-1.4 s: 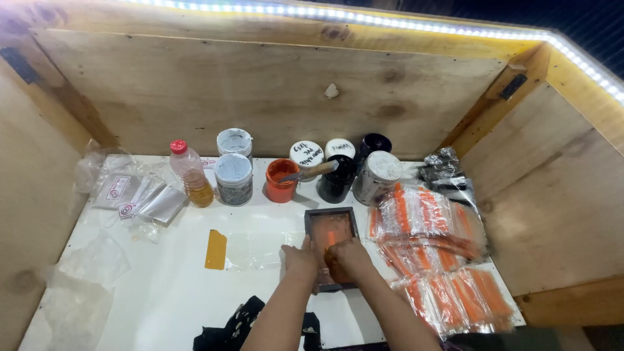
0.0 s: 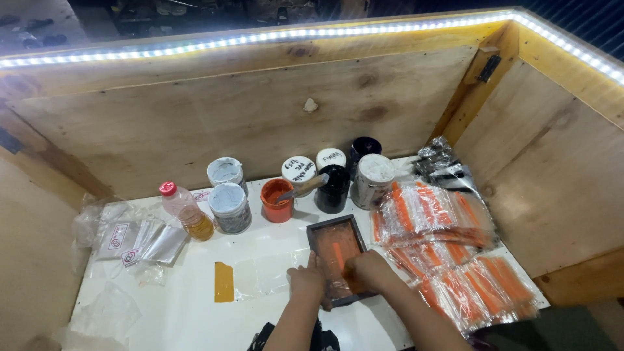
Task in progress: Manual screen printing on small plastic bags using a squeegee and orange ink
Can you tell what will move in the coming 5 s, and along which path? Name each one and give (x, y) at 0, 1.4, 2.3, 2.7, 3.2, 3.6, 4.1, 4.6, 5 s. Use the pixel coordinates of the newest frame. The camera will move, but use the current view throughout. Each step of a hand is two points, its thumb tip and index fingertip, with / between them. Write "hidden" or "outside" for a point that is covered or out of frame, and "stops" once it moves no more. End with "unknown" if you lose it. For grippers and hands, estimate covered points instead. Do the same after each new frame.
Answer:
small yellow squeegee: (348, 272) (345, 288) (340, 235) (345, 255) (353, 286) (355, 286) (356, 287) (353, 282) (347, 276)
left hand: (332, 314)/(319, 259) (332, 315)/(318, 259) (326, 313)/(315, 254) (328, 314)/(315, 254) (330, 317)/(322, 272) (327, 309)/(325, 297) (332, 293)/(321, 257) (322, 296)/(316, 250) (314, 277)/(316, 253)
right hand: (355, 279)/(352, 282) (356, 289)/(352, 295) (340, 234)/(339, 236) (354, 267)/(349, 267) (366, 291)/(357, 293) (368, 290)/(359, 292) (366, 291)/(358, 292) (362, 289)/(360, 288) (336, 249)/(332, 247)

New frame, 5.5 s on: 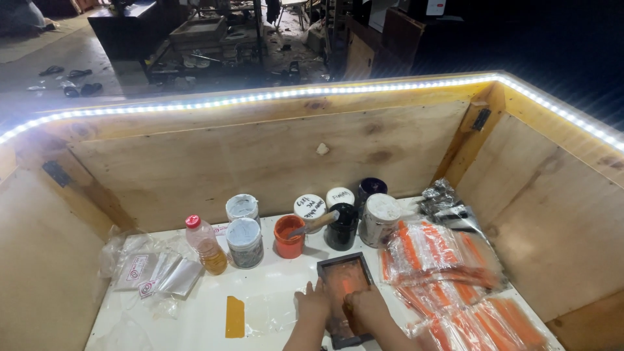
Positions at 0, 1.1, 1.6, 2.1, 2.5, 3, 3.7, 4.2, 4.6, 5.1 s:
small yellow squeegee: (348, 304) (351, 272) (351, 297) (351, 322) (367, 302) (348, 278) (345, 307) (368, 312) (374, 280) (344, 270)
left hand: (324, 314)/(325, 287) (327, 348)/(325, 301) (342, 345)/(328, 304) (341, 345)/(325, 300) (341, 316)/(322, 283) (332, 331)/(325, 279) (330, 333)/(323, 279) (326, 329)/(325, 293) (344, 344)/(327, 300) (342, 346)/(328, 301)
right hand: (354, 316)/(351, 315) (344, 279)/(348, 271) (346, 286)/(341, 288) (353, 327)/(354, 328) (362, 303)/(360, 298) (341, 278)/(341, 275) (357, 315)/(351, 318) (371, 314)/(364, 309) (376, 283)/(373, 275) (351, 279)/(344, 277)

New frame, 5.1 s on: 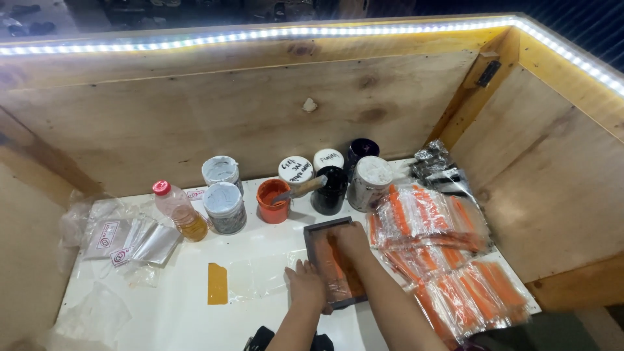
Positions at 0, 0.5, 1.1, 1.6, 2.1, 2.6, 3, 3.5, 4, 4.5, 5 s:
small yellow squeegee: (332, 237) (338, 282) (354, 252) (337, 236) (351, 279) (330, 239) (339, 260) (350, 289) (343, 259) (337, 261) (331, 264)
left hand: (329, 314)/(316, 269) (331, 315)/(314, 265) (315, 285)/(313, 252) (310, 279)/(314, 259) (319, 295)/(315, 257) (309, 279)/(313, 259) (309, 281)/(314, 259) (313, 295)/(316, 261) (331, 298)/(318, 268) (314, 283)/(313, 245) (326, 300)/(313, 244)
right hand: (340, 245)/(332, 244) (346, 285)/(344, 291) (354, 254)/(352, 246) (340, 231)/(333, 232) (358, 291)/(355, 293) (338, 239)/(333, 239) (336, 256)/(333, 258) (356, 294)/(343, 299) (345, 261)/(341, 256) (334, 233)/(331, 232) (339, 267)/(337, 269)

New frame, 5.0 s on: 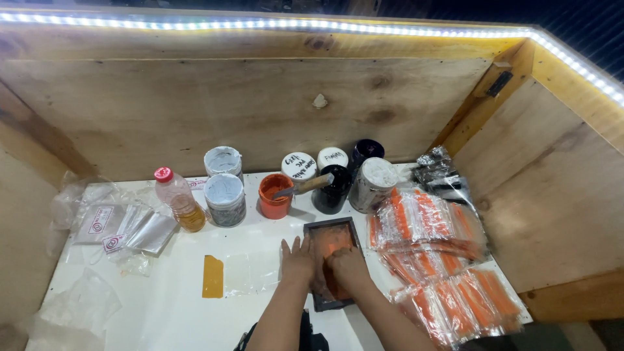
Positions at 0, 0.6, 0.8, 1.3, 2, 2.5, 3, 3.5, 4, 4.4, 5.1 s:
small yellow squeegee: (329, 261) (350, 287) (346, 288) (354, 295) (354, 295) (354, 295) (354, 295) (354, 295) (358, 294) stops
left hand: (324, 297)/(313, 241) (318, 294)/(302, 258) (304, 309)/(284, 276) (301, 313)/(285, 283) stops
right hand: (336, 266)/(333, 267) (360, 291)/(346, 284) (358, 304)/(344, 292) (382, 298)/(371, 288) (319, 309)/(327, 288) (317, 309)/(322, 292) (319, 308)/(325, 294) (323, 305)/(328, 294) (325, 305)/(329, 294) (325, 305)/(330, 293) (330, 303)/(335, 290)

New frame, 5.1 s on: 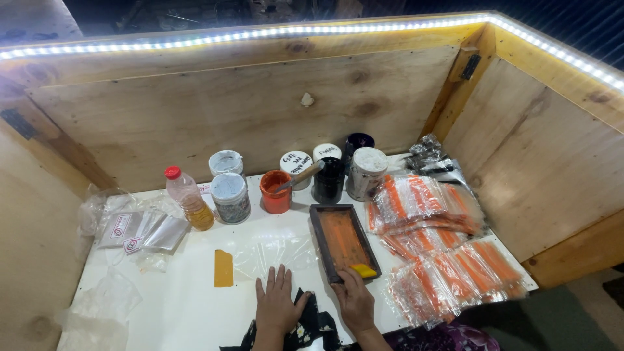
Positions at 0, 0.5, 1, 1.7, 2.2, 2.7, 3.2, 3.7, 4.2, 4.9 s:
small dark screen-printing frame with orange mesh: (344, 244) (352, 239) (334, 243) (294, 249) (284, 256) (300, 254) (293, 251) (305, 252) stops
small yellow squeegee: (364, 271) (374, 267) (359, 266) (328, 287) (344, 296) (342, 295) (345, 295) (365, 277) (359, 284) (358, 282)
left hand: (309, 292)/(288, 270) (308, 293)/(294, 270) (300, 287)/(289, 268) (277, 282)/(277, 288) (265, 287)/(265, 287) (278, 278)/(278, 289) (271, 274)/(273, 283) (284, 277)/(285, 288) stops
right hand: (334, 284)/(338, 272) (353, 280)/(354, 269) (325, 287)/(330, 275) (330, 300)/(335, 286) (364, 281)/(366, 269) (344, 283)/(350, 279) (336, 282)/(345, 282) (371, 268)/(366, 261) (363, 274)/(360, 266) (364, 274)/(361, 265)

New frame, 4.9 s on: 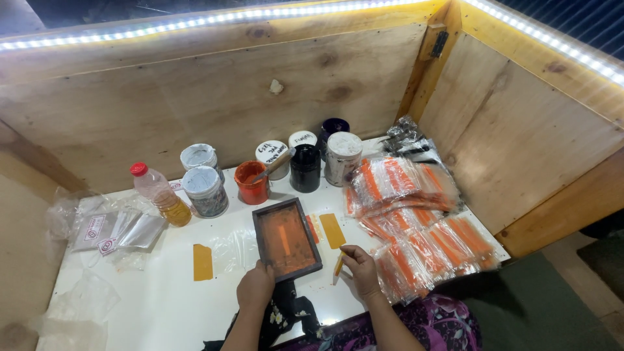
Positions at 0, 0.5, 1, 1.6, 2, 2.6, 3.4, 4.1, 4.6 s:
small yellow squeegee: (338, 264) (340, 264) (325, 245) (307, 264) stops
black cloth with white flower pattern: (280, 315) (280, 315) (280, 315) (280, 315) (287, 321) (317, 309) (324, 305) (224, 315) (204, 303)
left hand: (267, 267)/(266, 278) (267, 264)/(268, 275) (273, 274)/(259, 262) (272, 270)/(264, 252) (277, 277)/(269, 260) (328, 318)/(326, 299) (332, 320)/(329, 291) (219, 303)/(218, 296) (209, 297)/(209, 298)
right hand: (344, 256)/(341, 248) (345, 257)/(342, 249) (322, 245)/(324, 237) (272, 314)/(269, 289) (314, 308)/(306, 291) (337, 295)/(339, 274) (334, 296)/(340, 271) (231, 294)/(218, 297) (212, 297)/(200, 293)

